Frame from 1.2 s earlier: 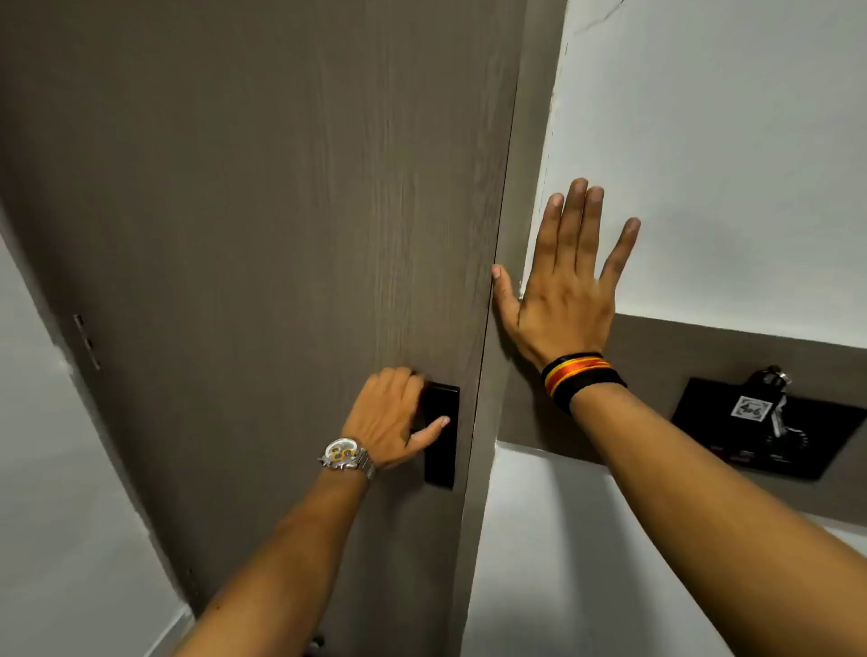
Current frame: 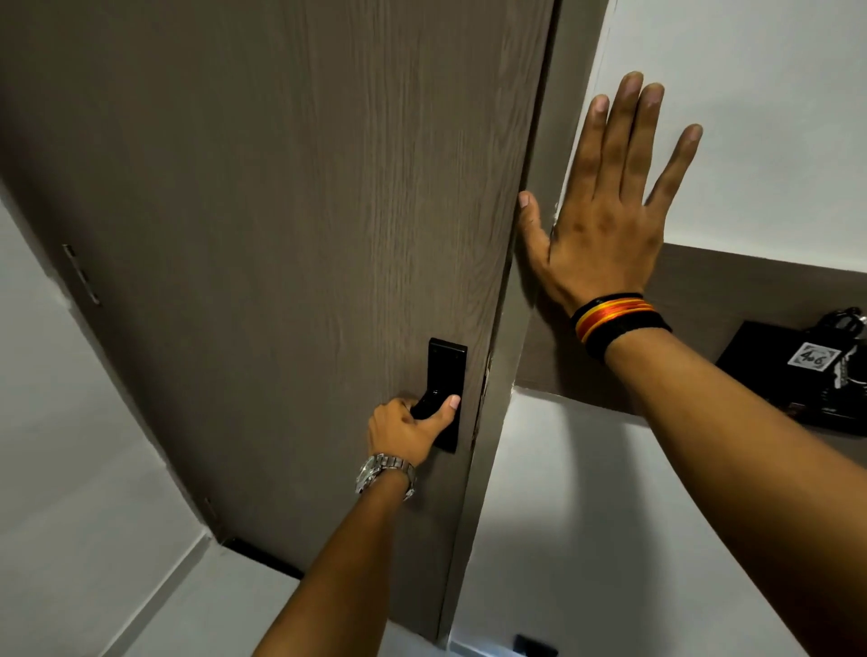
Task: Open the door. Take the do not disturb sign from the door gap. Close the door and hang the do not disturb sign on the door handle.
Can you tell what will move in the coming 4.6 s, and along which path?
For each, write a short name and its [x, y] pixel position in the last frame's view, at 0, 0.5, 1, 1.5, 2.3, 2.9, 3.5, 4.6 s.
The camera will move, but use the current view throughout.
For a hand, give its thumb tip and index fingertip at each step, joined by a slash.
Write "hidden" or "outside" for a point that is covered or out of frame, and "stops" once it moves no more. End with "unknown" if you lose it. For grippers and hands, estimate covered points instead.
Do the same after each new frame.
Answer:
brown wooden door with black handle: [305, 284] [273, 294] [228, 326] [137, 339] [79, 353] [104, 315] [182, 251] [268, 228]
white do not disturb sign: hidden hidden [405, 518] [320, 595] [251, 596] [289, 442] [465, 315] [612, 306]
left hand: [453, 400]/[409, 429] [419, 449]/[381, 473] [333, 545]/[293, 519] [225, 628]/[206, 567] outside/[142, 620] outside/[147, 608] [297, 584]/[241, 579] [458, 404]/[407, 424]
right hand: [525, 183]/[610, 95] [499, 332]/[512, 275] [406, 555]/[403, 539] [347, 603]/[331, 587] [270, 628]/[274, 651] [300, 479]/[301, 425] [443, 352]/[458, 365] [562, 298]/[616, 273]

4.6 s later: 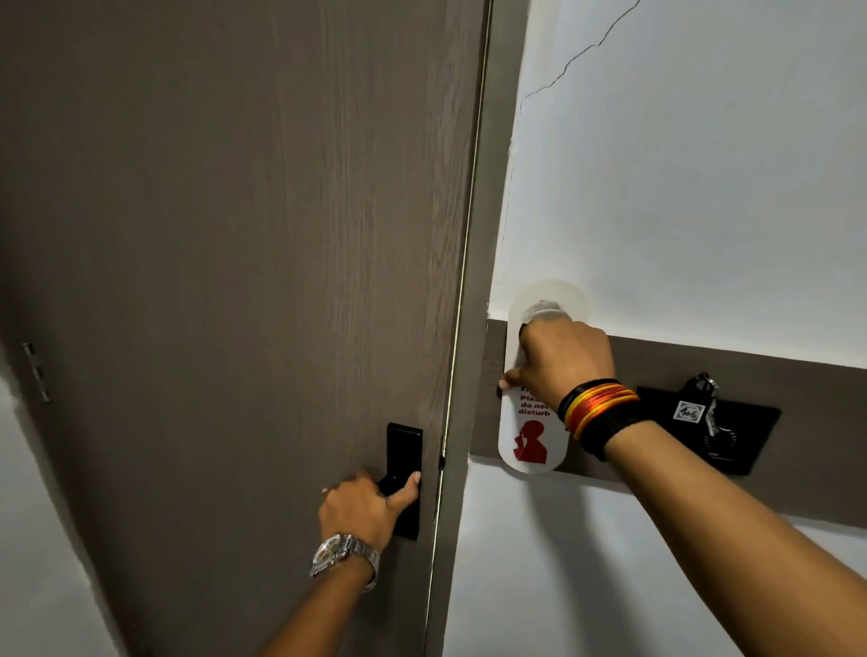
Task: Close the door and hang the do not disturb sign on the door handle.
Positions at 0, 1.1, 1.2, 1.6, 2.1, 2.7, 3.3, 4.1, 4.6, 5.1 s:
brown wooden door with black handle: [251, 325] [277, 328] [276, 324] [268, 323] [244, 322] [244, 322] [244, 322] hidden hidden hidden
white do not disturb sign: [539, 379] [532, 379] [531, 379] [530, 379] [530, 384] [500, 375] [686, 413] outside outside outside
left hand: [422, 475]/[375, 500] [432, 448]/[395, 489] [432, 448]/[395, 487] [436, 446]/[377, 455] [441, 424]/[418, 424] [474, 399]/[478, 400] [635, 439]/[655, 443] outside outside outside
right hand: [501, 375]/[539, 354] [488, 375]/[529, 364] [488, 375]/[528, 364] [486, 375]/[532, 365] [488, 379]/[530, 365] [551, 372]/[560, 358] [765, 436]/[753, 436] outside outside outside

